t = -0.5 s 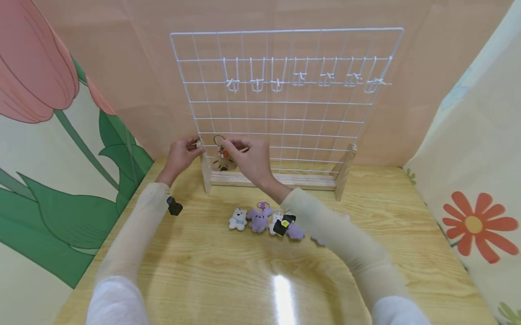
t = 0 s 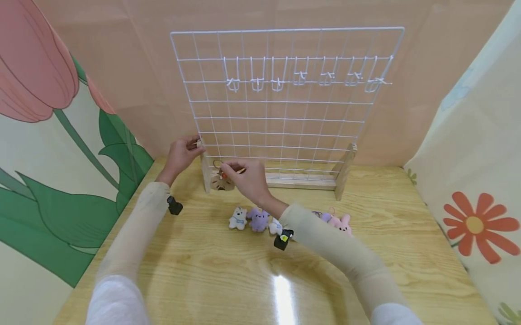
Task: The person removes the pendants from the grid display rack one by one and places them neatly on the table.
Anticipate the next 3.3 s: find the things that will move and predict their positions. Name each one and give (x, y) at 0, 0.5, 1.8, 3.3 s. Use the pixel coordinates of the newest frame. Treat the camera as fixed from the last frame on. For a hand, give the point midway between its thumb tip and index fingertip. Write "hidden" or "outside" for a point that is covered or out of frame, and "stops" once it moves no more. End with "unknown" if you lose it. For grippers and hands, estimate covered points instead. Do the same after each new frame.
brown plush keychain pendant: (221, 181) (217, 194) (213, 225) (216, 215)
right hand: (231, 166) (225, 181) (220, 211) (230, 205)

